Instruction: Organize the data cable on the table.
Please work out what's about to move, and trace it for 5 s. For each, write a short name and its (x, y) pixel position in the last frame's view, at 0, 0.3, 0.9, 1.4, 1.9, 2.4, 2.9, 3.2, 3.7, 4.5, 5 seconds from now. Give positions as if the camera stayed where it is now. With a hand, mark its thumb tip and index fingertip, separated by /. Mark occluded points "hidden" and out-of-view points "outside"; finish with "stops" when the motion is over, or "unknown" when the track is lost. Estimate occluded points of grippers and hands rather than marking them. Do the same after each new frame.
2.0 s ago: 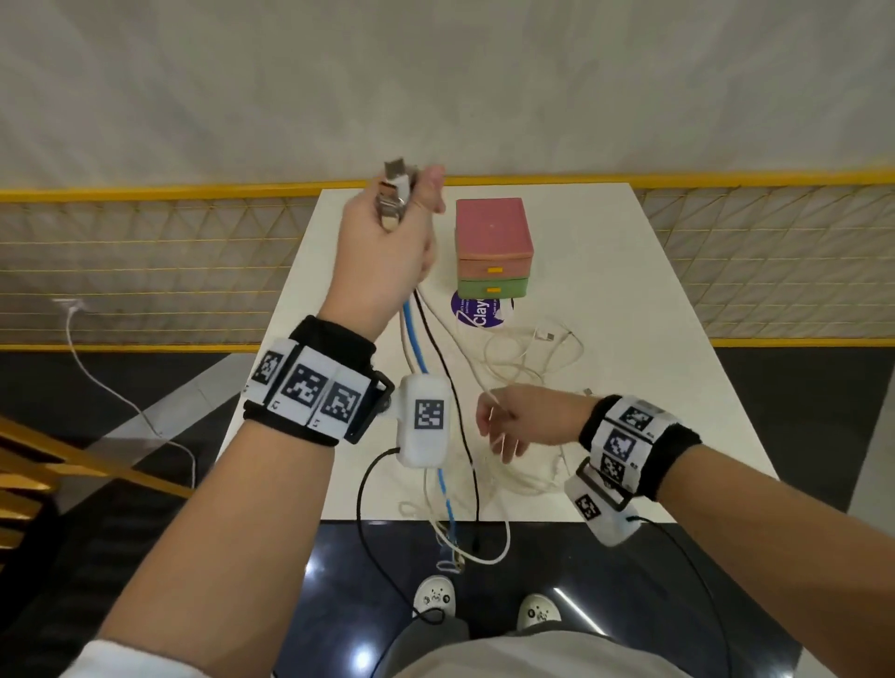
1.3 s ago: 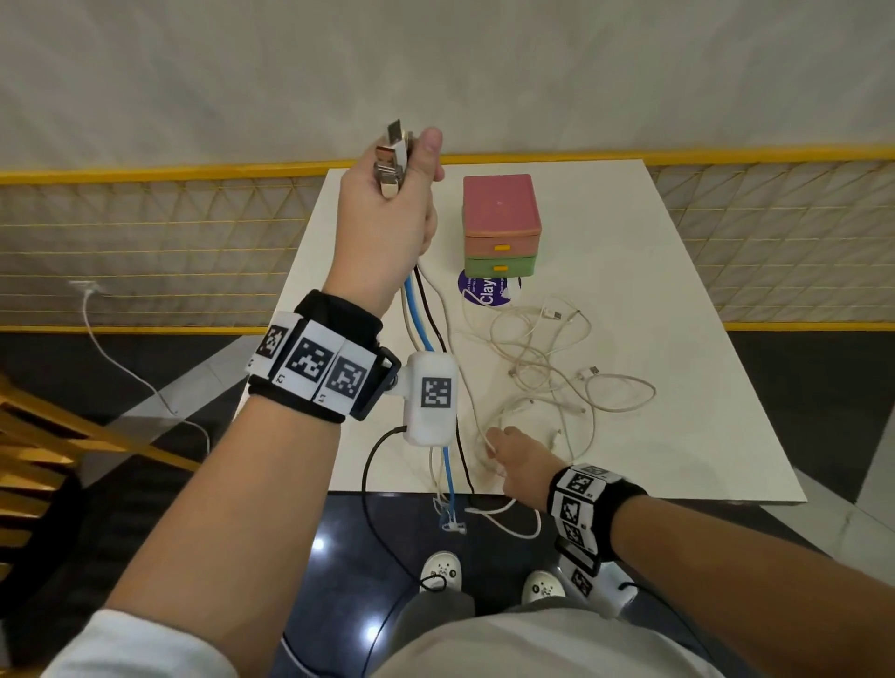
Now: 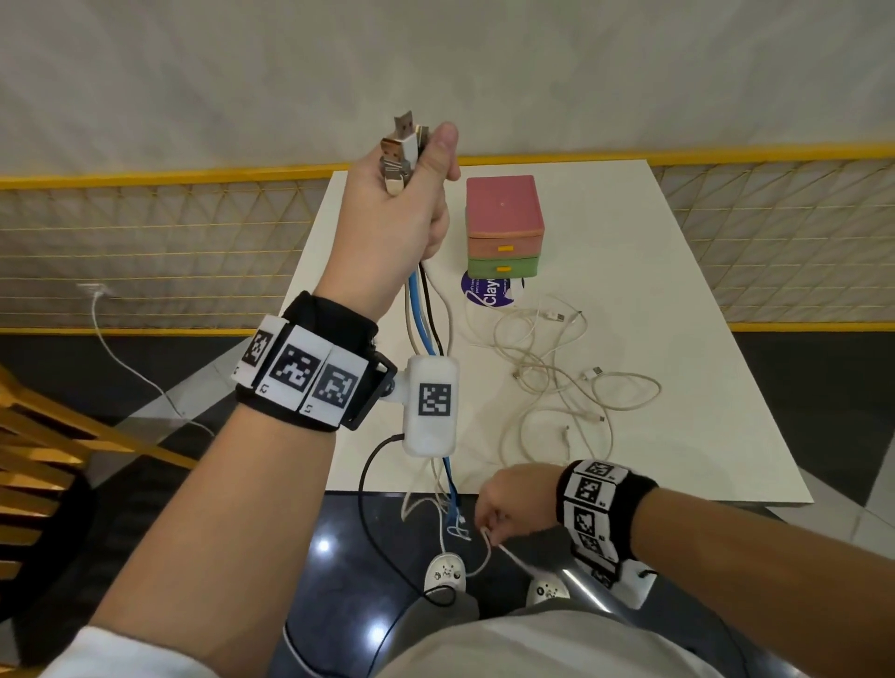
bundle of white, blue and black data cables: (424, 308) (439, 318) (465, 331) (460, 330) (472, 310) (468, 286) (451, 289) (412, 266) (436, 275) (458, 323) (451, 321)
white data cable: (562, 417) (562, 417) (565, 422) (574, 392) (595, 336) (587, 328) (573, 287) (556, 294) (533, 263) (484, 240) (539, 168)
left hand: (445, 128)/(445, 180) (468, 149)/(469, 200) (508, 170)/(487, 223) (504, 173)/(479, 230) (518, 171)/(514, 171) (496, 130)/(495, 160) (515, 169)/(505, 175) (413, 102)/(391, 90) (457, 116)/(442, 132) (538, 212)/(521, 170) (532, 211)/(513, 209)
right hand: (489, 529)/(484, 520) (543, 392)/(538, 393) (589, 385)/(577, 378) (582, 289)/(584, 282) (553, 187)/(592, 156) (553, 299)/(548, 305) (509, 130)/(501, 128) (536, 205)/(533, 218) (524, 227)/(523, 249) (536, 225)/(530, 242) (539, 236)/(525, 248)

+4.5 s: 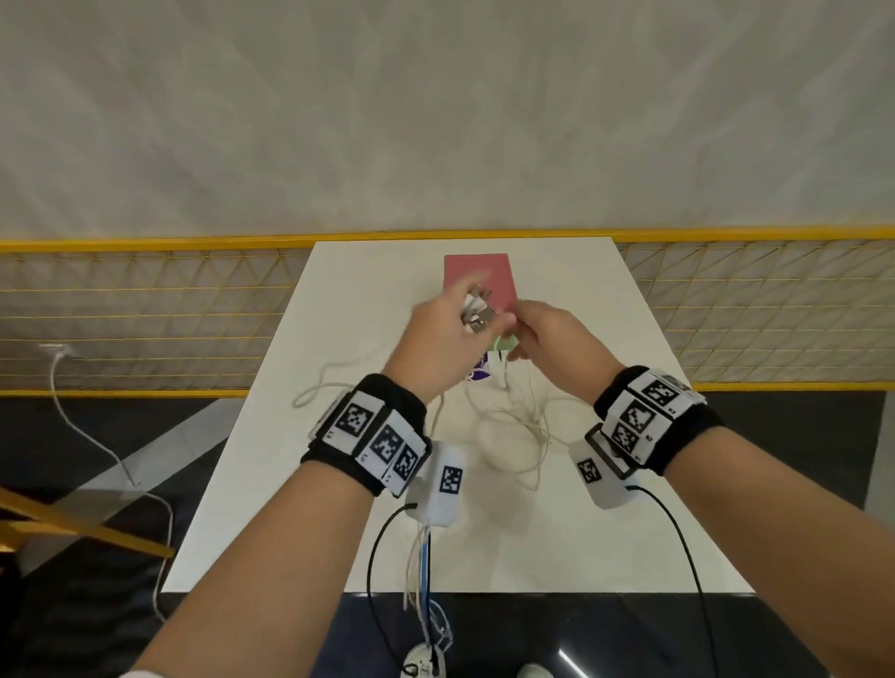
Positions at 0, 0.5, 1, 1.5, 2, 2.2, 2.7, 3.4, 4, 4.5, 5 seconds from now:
bundle of white, blue and black data cables: (434, 417) (427, 417) (424, 429) (414, 440) (426, 471) (432, 475) (426, 470) (441, 453) (431, 411) (383, 431) (402, 430)
white data cable: (454, 377) (500, 322) (468, 634) (463, 501) hidden hidden hidden hidden hidden hidden hidden
white data cable: hidden hidden (535, 412) (535, 412) (535, 412) (535, 412) (537, 406) (542, 423) (528, 411) (544, 378) (538, 373)
left hand: (510, 310)/(493, 269) (504, 311)/(486, 307) (500, 346)/(506, 327) (471, 351)/(481, 331) (478, 366)/(478, 365) (481, 374)/(479, 373) (469, 368)/(467, 369) (470, 327)/(469, 320) (437, 271)/(438, 309) (433, 289)/(418, 287) (447, 291)/(425, 248)
right hand: (509, 317)/(504, 332) (512, 332)/(499, 342) (494, 451)/(485, 435) (472, 559)/(445, 541) (551, 447)/(533, 448) (564, 416)/(546, 411) (548, 421)/(540, 418) (509, 333)/(508, 340) (516, 373)/(514, 393) (522, 305)/(531, 325) (517, 314)/(516, 340)

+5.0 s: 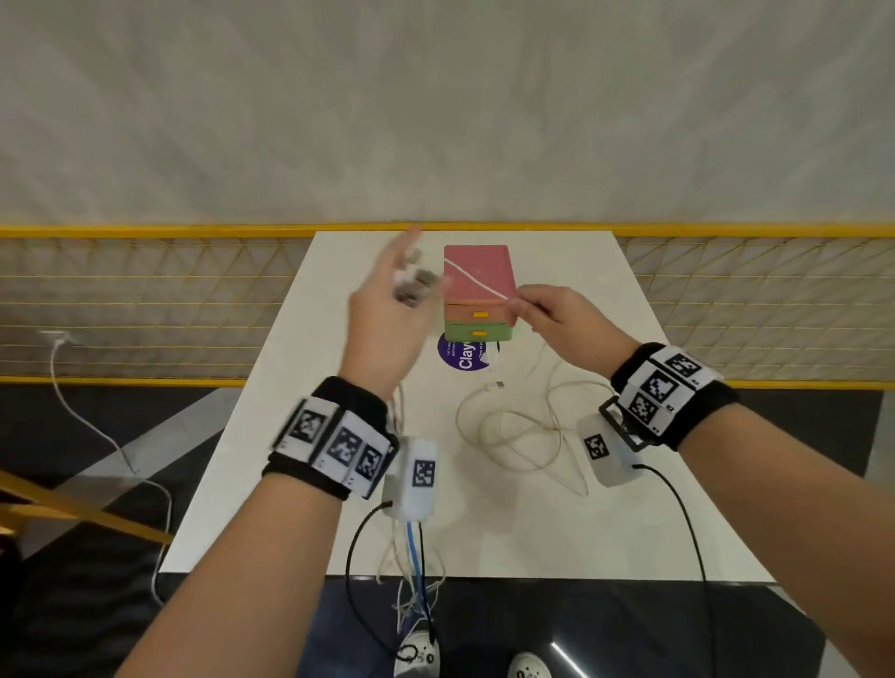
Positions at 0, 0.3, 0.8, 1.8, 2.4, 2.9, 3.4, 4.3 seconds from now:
bundle of white, blue and black data cables: (399, 412) (398, 401) (407, 401) (401, 396) (384, 411) (388, 420) (406, 413) (419, 441)
white data cable: (531, 350) (534, 313) (539, 340) (536, 332) (492, 580) (499, 586) (453, 626) hidden
left hand: (445, 275)/(423, 232) (410, 236)/(386, 236) (422, 245)/(401, 246) (421, 241)/(408, 251) (426, 304)/(428, 235) (430, 314)/(438, 252) (451, 304)/(463, 255) (477, 329)/(468, 335)
right hand: (515, 301)/(513, 326) (524, 287)/(522, 311) (527, 301)/(523, 324) (549, 268)/(536, 284) (459, 527)/(477, 557) (449, 516)/(431, 522) (433, 471)/(420, 464) (544, 413)/(532, 406)

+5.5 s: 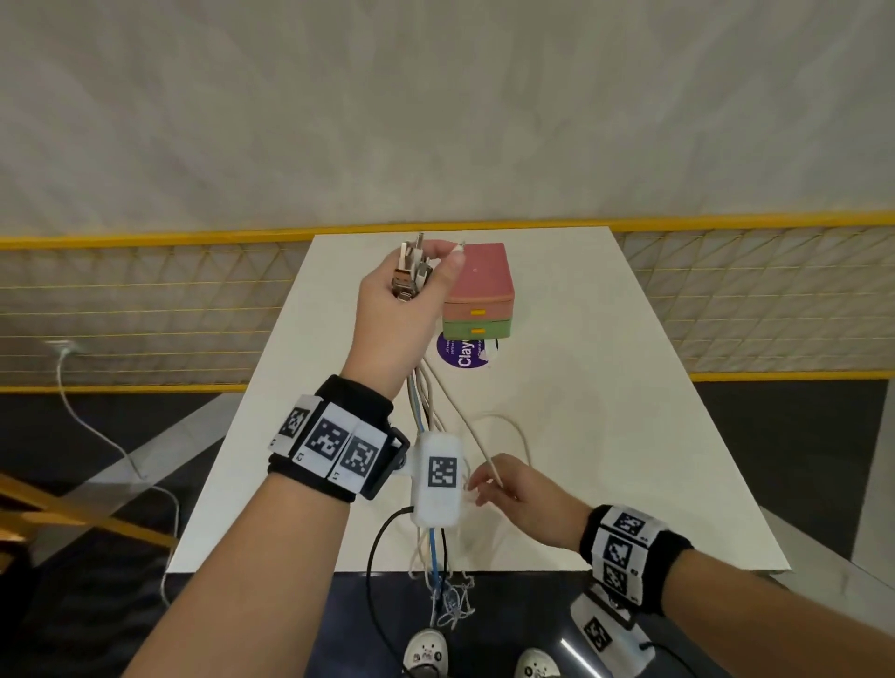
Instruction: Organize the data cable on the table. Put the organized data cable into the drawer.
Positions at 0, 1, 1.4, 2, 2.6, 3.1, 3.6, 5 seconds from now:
bundle of white, blue and black data cables: (424, 396) (396, 389) (414, 391) (404, 397) (422, 434) (454, 380) (482, 417) (525, 367)
white data cable: (482, 447) (494, 545) (497, 537) (487, 585) hidden hidden hidden hidden
left hand: (452, 252)/(452, 250) (417, 228)/(418, 232) (450, 240)/(457, 226) (436, 247)/(442, 239) (475, 310)/(476, 292) (464, 264)/(467, 269) (487, 252)/(509, 287) (471, 319)/(459, 348)
right hand: (480, 481)/(469, 489) (518, 504)/(471, 479) (465, 503)/(424, 478) (504, 521)/(482, 522) (402, 415)/(386, 402) (419, 370)/(459, 401) (443, 351)/(483, 373) (500, 390)/(532, 398)

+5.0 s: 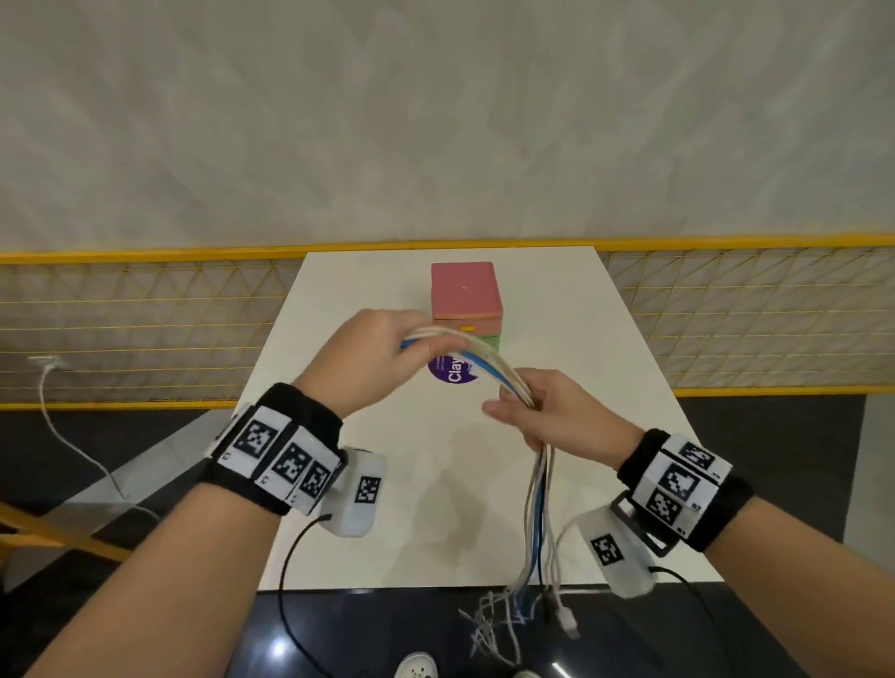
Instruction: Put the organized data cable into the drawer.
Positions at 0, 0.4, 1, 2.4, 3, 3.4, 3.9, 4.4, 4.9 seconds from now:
bundle of white, blue and black data cables: (510, 380) (478, 367) (417, 345) (447, 381) (449, 351) (453, 346) (457, 352) (399, 308) (392, 327)
left hand: (459, 335)/(447, 362) (511, 328)/(490, 351) (369, 212)/(392, 277) (486, 393)/(449, 384) (471, 335)/(446, 359) (474, 319)/(449, 346) (480, 308)/(478, 327) (400, 242)/(402, 258) (442, 278)/(430, 295)
right hand: (487, 403)/(518, 411) (480, 351)/(478, 387) (464, 484)/(459, 473) (450, 373)/(448, 392) (504, 374)/(502, 384) (513, 354)/(497, 379) (472, 348)/(455, 346) (474, 423)/(456, 409) (442, 422)/(441, 433)

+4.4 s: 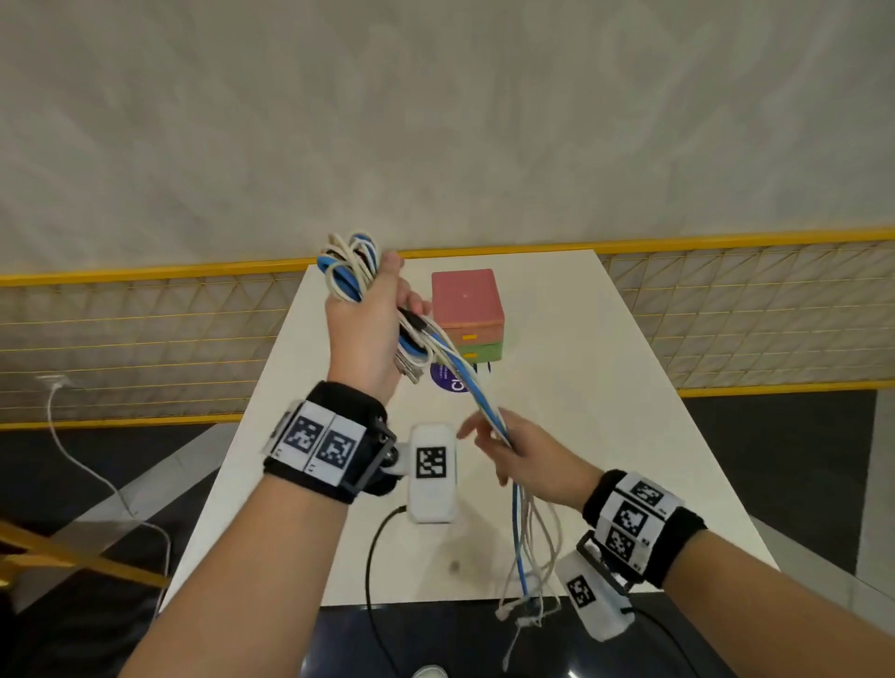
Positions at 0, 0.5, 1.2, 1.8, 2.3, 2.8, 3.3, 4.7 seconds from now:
bundle of white, blue and black data cables: (399, 322) (392, 341) (445, 375) (455, 378) (407, 339) (415, 328) (443, 390) (445, 372)
left hand: (398, 257)/(400, 273) (440, 292)/(429, 309) (466, 389)/(446, 367) (490, 346)/(479, 357) (423, 302)/(422, 316) (448, 284)/(431, 315) (478, 375)/(457, 376) (480, 346)/(462, 339)
right hand: (478, 434)/(459, 421) (446, 434)/(445, 446) (471, 389)/(452, 342) (467, 373)/(462, 387) (475, 414)/(470, 386) (443, 407)/(442, 393) (477, 367)/(450, 327) (462, 356)/(444, 355)

